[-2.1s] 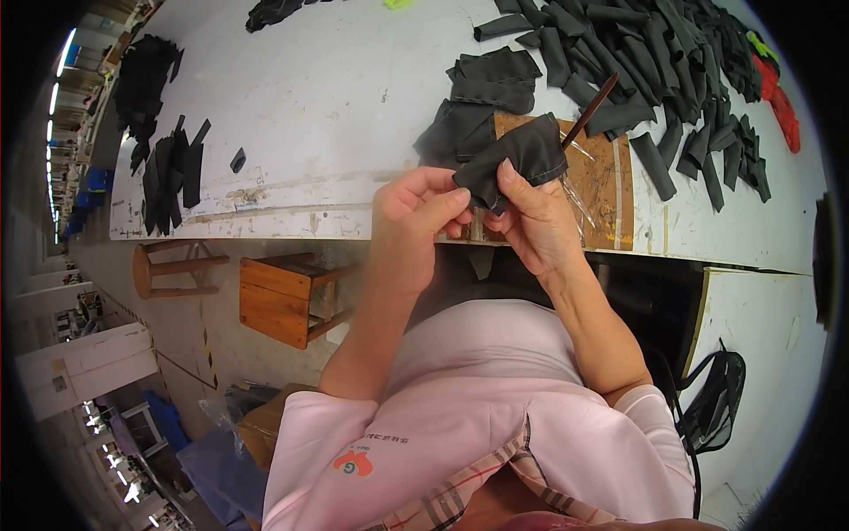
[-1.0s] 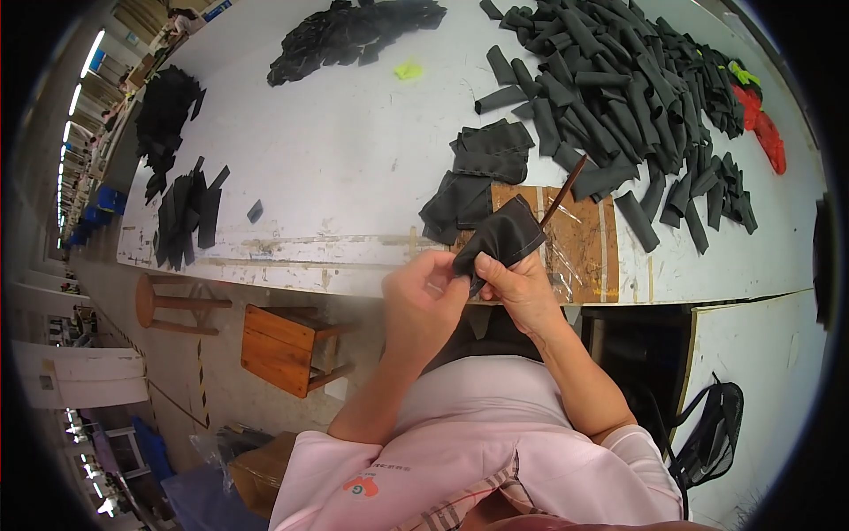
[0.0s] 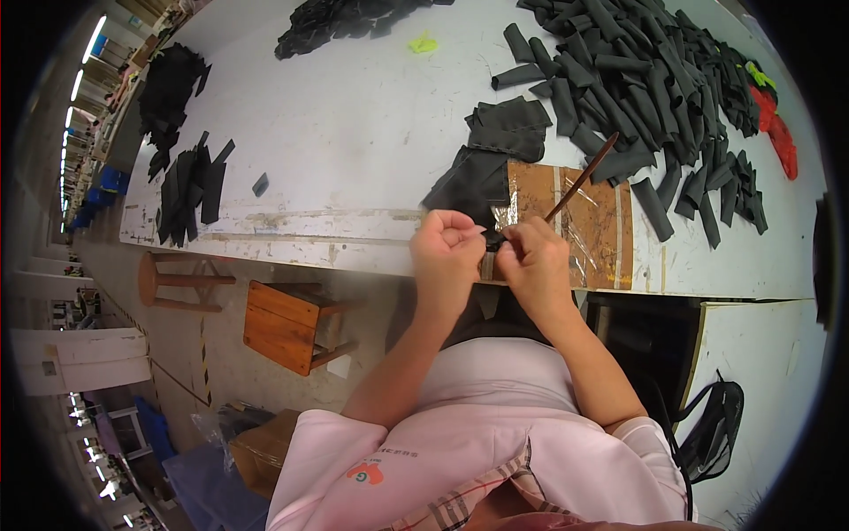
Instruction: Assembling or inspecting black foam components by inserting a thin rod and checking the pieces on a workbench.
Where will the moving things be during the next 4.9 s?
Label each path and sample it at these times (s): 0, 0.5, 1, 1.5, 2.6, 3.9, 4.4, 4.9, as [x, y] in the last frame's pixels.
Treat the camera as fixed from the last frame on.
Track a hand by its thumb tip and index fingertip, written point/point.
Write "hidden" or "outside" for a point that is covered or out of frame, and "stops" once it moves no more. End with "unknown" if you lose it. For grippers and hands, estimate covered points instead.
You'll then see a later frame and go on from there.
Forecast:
black fabric sleeve: [486, 212] [487, 218] [509, 243] [497, 205] [572, 216] [585, 132] [602, 188] [575, 156]
left hand: [475, 237]/[467, 227] [499, 242]/[492, 237] [503, 251]/[499, 236] [499, 258]/[492, 236] [553, 232]/[555, 223] [535, 127]/[554, 110] [583, 188]/[577, 152] [567, 153]/[577, 142]
right hand: [508, 245]/[509, 236] [514, 246]/[514, 238] [514, 255]/[517, 245] [515, 248]/[514, 242] [590, 217]/[589, 220] [584, 137]/[570, 130] [591, 165]/[582, 183] [588, 180]/[589, 177]

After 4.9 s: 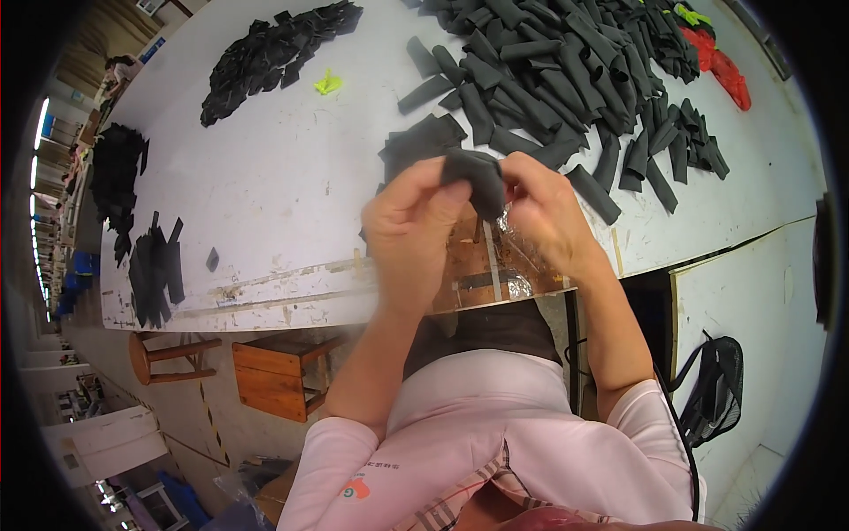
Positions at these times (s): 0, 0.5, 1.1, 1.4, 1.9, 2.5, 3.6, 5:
black fabric sleeve: [475, 181] [519, 177] [457, 177] [474, 159] hidden hidden hidden hidden
black fabric sleeve: hidden hidden hidden hidden [427, 180] [401, 245] [424, 280] [395, 266]
left hand: [459, 185]/[469, 169] [512, 194]/[512, 178] [429, 159]/[447, 146] [409, 154]/[414, 145] [389, 173]/[381, 171] [370, 238]/[370, 231] [392, 270]/[400, 260] [395, 290]/[376, 266]
right hand: [497, 200]/[501, 193] [485, 219]/[495, 216] [480, 213]/[488, 210] [489, 196]/[495, 199] [511, 232]/[500, 260] [419, 247]/[419, 228] [426, 271]/[428, 263] [425, 281]/[421, 272]

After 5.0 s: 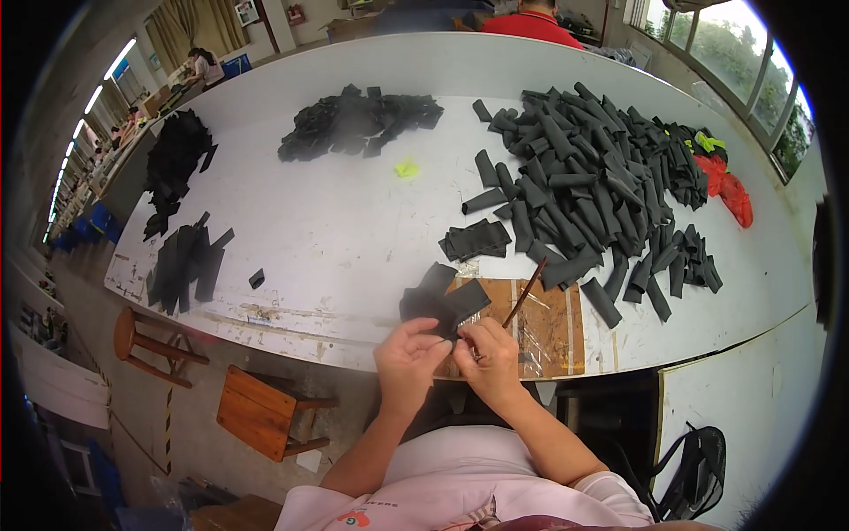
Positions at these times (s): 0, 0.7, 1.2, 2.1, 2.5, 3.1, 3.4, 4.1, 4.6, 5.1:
black fabric sleeve: [444, 325] [453, 324] [491, 336] [539, 268] [520, 273] [527, 268] [524, 275] [547, 280] [525, 266] [599, 190]
left hand: [441, 344]/[429, 322] [451, 342]/[445, 320] [481, 348]/[487, 324] [518, 266]/[530, 247] [496, 270]/[507, 260] [513, 267]/[520, 252] [514, 273]/[518, 263] [547, 261]/[549, 257] [509, 242]/[518, 236] [468, 272]/[465, 261]
right hand: [464, 343]/[464, 334] [469, 339]/[469, 347] [508, 325]/[507, 332] [540, 254]/[536, 269] [526, 269]/[527, 286] [533, 274]/[534, 276] [519, 298]/[532, 296] [522, 297]/[531, 298] [520, 295]/[532, 297] [605, 197]/[575, 214]

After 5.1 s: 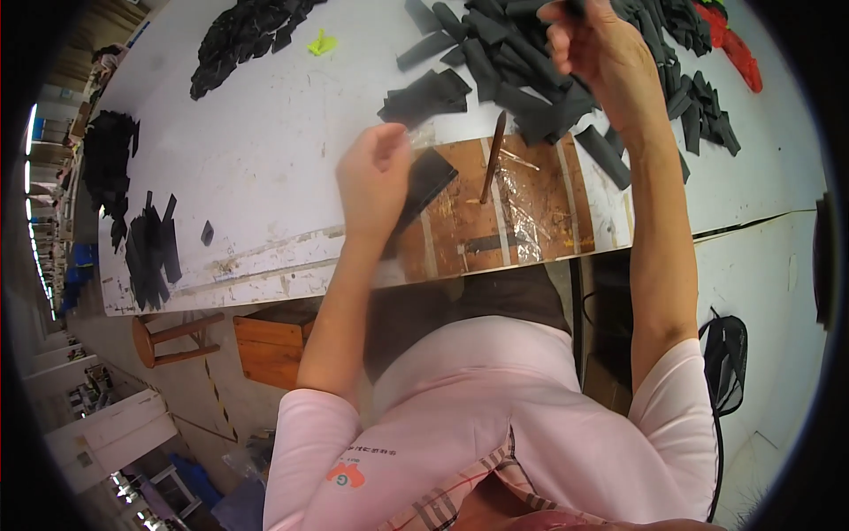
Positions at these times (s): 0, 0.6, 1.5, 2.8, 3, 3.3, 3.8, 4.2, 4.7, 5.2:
black fabric sleeve: [424, 183] [452, 190] [462, 238] [479, 271] [479, 260] [462, 233] [482, 135] [469, 134] [508, 147] [499, 145]
left hand: [410, 148]/[403, 134] [424, 185]/[427, 172] [448, 244]/[447, 237] [462, 283]/[472, 235] [468, 278]/[478, 232] [456, 225]/[458, 210] [433, 131]/[458, 100] [438, 142]/[455, 122] [482, 155]/[492, 136] [488, 173]/[484, 136]
right hand: [586, 16]/[543, 44] [448, 237]/[464, 208] [474, 270]/[483, 233] [486, 233]/[481, 238] [493, 237]/[496, 246] [486, 224]/[494, 225] [499, 126]/[503, 156] [485, 123]/[493, 155] [506, 149]/[514, 158] [495, 173]/[507, 167]

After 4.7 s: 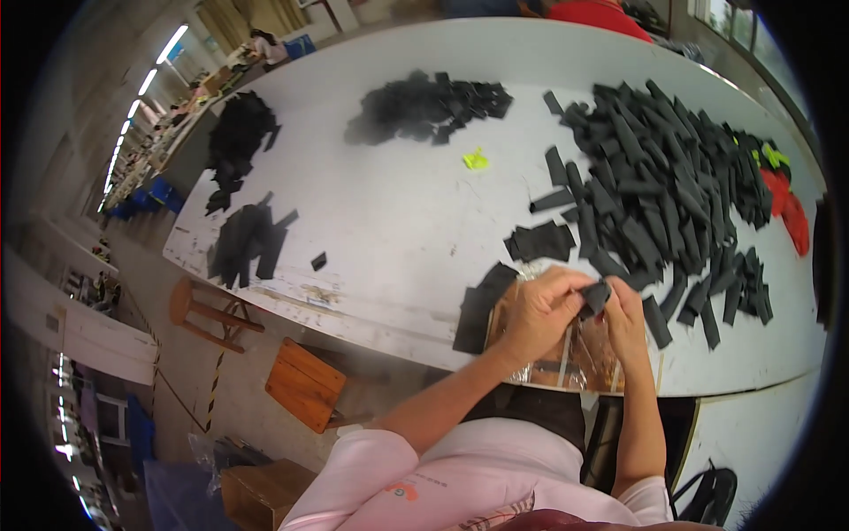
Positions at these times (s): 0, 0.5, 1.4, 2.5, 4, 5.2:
black fabric sleeve: [596, 296] [590, 294] [604, 306] [571, 299] hidden hidden
black fabric sleeve: [472, 323] [472, 323] [472, 323] [472, 323] [507, 332] [507, 312]
left hand: [579, 297]/[590, 286] [579, 310]/[583, 284] [605, 304]/[599, 300] [572, 297]/[578, 277] [480, 309]/[481, 305] [501, 341]/[502, 327]
right hand: [593, 296]/[594, 304] [580, 311]/[588, 309] [576, 315]/[581, 315] [575, 331]/[591, 313] [515, 330]/[521, 326] [524, 341]/[527, 336]

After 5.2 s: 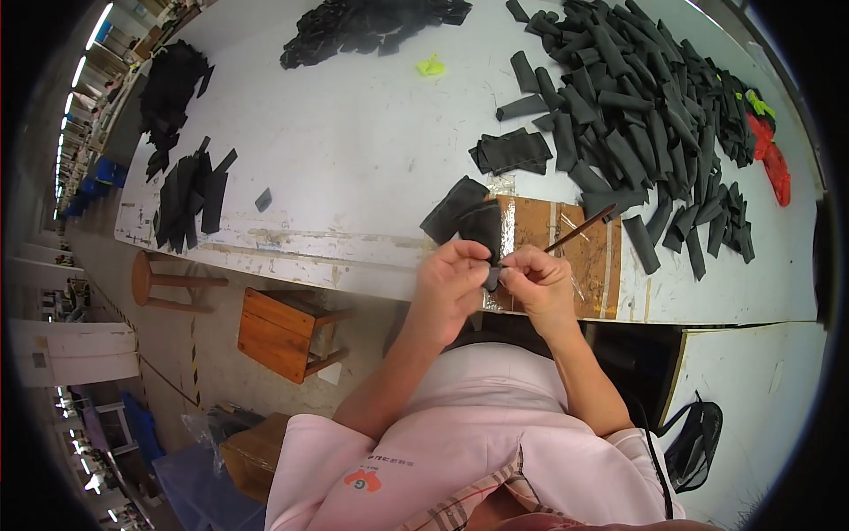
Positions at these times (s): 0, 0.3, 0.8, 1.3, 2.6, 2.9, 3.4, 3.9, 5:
black fabric sleeve: [483, 236] [503, 251] [537, 284] [609, 269] [585, 227] [564, 211] [588, 217] [589, 226] [702, 116]
black fabric sleeve: [452, 208] [452, 208] [452, 208] [452, 208] [452, 208] [452, 208] [452, 208] [452, 208] [465, 190]
left hand: [482, 275]/[481, 257] [481, 267]/[480, 249] [515, 305]/[528, 274] [592, 249]/[600, 214] [567, 218]/[574, 199] [551, 216]/[556, 206] [602, 238]/[599, 229] [597, 241]/[591, 237] [482, 182]/[471, 167]
right hand: [506, 271]/[508, 265] [510, 270]/[507, 272] [548, 283]/[546, 286] [624, 233]/[617, 253] [584, 215]/[578, 225] [570, 249]/[582, 237] [565, 249]/[568, 244] [558, 251]/[559, 247] [670, 141]/[627, 157]

